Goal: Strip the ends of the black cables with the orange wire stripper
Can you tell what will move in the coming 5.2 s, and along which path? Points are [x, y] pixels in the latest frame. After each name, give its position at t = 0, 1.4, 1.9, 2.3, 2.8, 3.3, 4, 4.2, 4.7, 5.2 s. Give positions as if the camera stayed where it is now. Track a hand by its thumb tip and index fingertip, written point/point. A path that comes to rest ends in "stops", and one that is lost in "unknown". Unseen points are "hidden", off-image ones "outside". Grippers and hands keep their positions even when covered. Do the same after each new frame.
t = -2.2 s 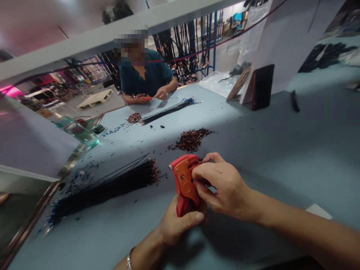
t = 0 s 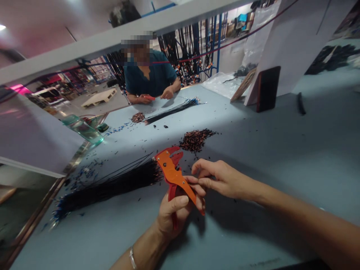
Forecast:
orange and red wire stripper: [174, 177] [188, 182] [186, 184] [187, 185] [186, 187] [186, 188] [187, 186] stops
short black cable pieces: [197, 175] [214, 162] [216, 160] [218, 161] [218, 162] [218, 162] [219, 162] [218, 162] [218, 161] [215, 161]
left hand: [187, 198]/[196, 181] [203, 218]/[207, 191] [201, 223]/[209, 195] [201, 225]/[209, 199] [202, 230]/[210, 204] [202, 229]/[210, 206] [204, 223]/[206, 211] [204, 221]/[205, 212] [203, 215]/[200, 212] [202, 213]/[196, 212]
right hand: [198, 181]/[195, 180] [210, 161]/[209, 168] [209, 161]/[205, 165] [209, 162]/[206, 167] stops

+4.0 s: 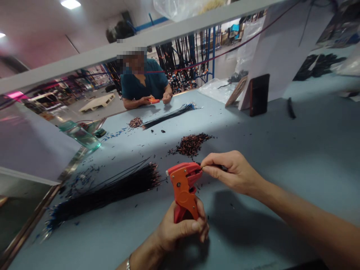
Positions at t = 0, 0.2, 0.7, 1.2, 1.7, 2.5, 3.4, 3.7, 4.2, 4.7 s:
orange and red wire stripper: [183, 191] [183, 191] [184, 189] [183, 189] [181, 188] [176, 183] [181, 186] [181, 185] [181, 186] [184, 187]
short black cable pieces: [213, 166] [213, 166] [213, 165] [210, 166] [208, 166] [203, 171] [191, 180] [189, 183] [193, 179] [191, 182]
left hand: [200, 228]/[202, 216] [200, 226]/[202, 217] [200, 220]/[196, 217] [198, 218]/[193, 217] [197, 220]/[195, 215] [194, 214]/[196, 197] [198, 218]/[201, 210] [197, 218]/[202, 213] [198, 219]/[202, 208] [200, 221]/[203, 216]
right hand: [204, 168]/[202, 174] [204, 167]/[203, 174] [204, 167]/[203, 174] [203, 166]/[202, 174] [201, 166]/[199, 173] [202, 170]/[198, 174] [198, 183]/[193, 182] [196, 185]/[191, 187] [200, 176]/[196, 180] [198, 185]/[192, 184]

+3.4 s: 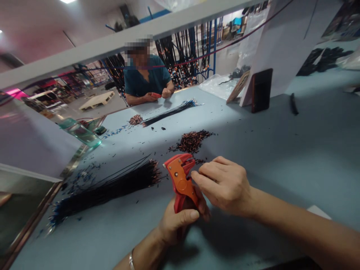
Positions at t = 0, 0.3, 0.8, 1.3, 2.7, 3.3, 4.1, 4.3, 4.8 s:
left hand: [198, 214]/[201, 205] [198, 214]/[202, 209] [199, 215]/[202, 204] [200, 217]/[203, 211] [199, 208]/[198, 200] [199, 209]/[198, 200] [202, 210]/[201, 207] [201, 209]/[200, 205] [201, 205]/[198, 212]
right hand: [199, 179]/[194, 178] [197, 182]/[192, 183] [201, 172]/[197, 177] [198, 181]/[193, 181] [201, 179]/[190, 180] [200, 176]/[196, 183] [200, 178]/[199, 187] stops

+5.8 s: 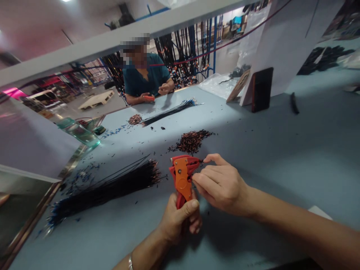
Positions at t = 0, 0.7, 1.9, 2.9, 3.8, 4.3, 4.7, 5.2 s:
orange and red wire stripper: [183, 181] [169, 178] [185, 185] [184, 187] [184, 187] [184, 188] [182, 185] [174, 179]
short black cable pieces: [192, 178] [203, 163] [203, 160] [207, 163] [208, 164] [206, 163] stops
left hand: [197, 201]/[194, 206] [183, 193]/[186, 183] [200, 218]/[203, 201] [201, 222]/[204, 208] [200, 217]/[199, 214] [200, 214]/[195, 215] [197, 210]/[192, 213] [190, 203]/[193, 193]
right hand: [198, 178]/[199, 186] [198, 164]/[199, 167] [202, 160]/[198, 163] [204, 162]/[202, 167] [205, 163]/[204, 171] [207, 163]/[204, 171] [204, 161]/[202, 169] [203, 162]/[201, 168]

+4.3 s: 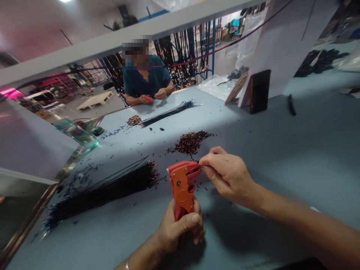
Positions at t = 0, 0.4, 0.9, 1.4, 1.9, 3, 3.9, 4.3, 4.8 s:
orange and red wire stripper: [183, 190] [180, 187] [173, 181] [179, 183] [184, 186] [181, 184] stops
short black cable pieces: [205, 165] [204, 165] [203, 166] [197, 172] [192, 180] [195, 185] [191, 182] stops
left hand: [199, 216]/[194, 217] [196, 212]/[191, 215] [189, 206]/[191, 195] [196, 213]/[197, 199] [200, 218]/[202, 217] [197, 217]/[201, 213] [196, 216]/[198, 206] [197, 215]/[198, 207] [198, 216]/[199, 211]
right hand: [205, 165]/[202, 173] [203, 163]/[201, 171] [201, 164]/[200, 170] [203, 170]/[199, 178] [199, 181]/[198, 190] [194, 185]/[192, 188] [195, 183]/[187, 184] [196, 180]/[187, 182] [196, 180]/[193, 187]

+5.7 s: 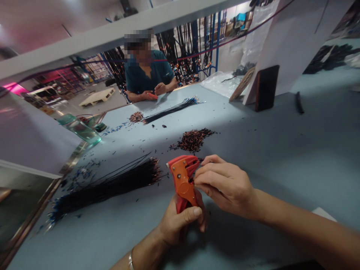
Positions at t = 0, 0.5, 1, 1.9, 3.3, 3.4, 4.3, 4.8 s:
short black cable pieces: [196, 182] [195, 182] [195, 182] [198, 168] [201, 160] [201, 161] stops
left hand: [202, 210]/[200, 215] [201, 206]/[196, 214] [199, 203]/[194, 208] [199, 207]/[199, 193] [203, 221]/[205, 203] [203, 220]/[205, 204] [202, 215]/[200, 215] [200, 214]/[200, 212]
right hand: [201, 180]/[197, 191] [202, 179]/[196, 187] [202, 179]/[196, 186] [198, 164]/[197, 169] [201, 155]/[201, 162] [200, 156]/[201, 162] [201, 159]/[204, 167] [201, 159]/[204, 167]

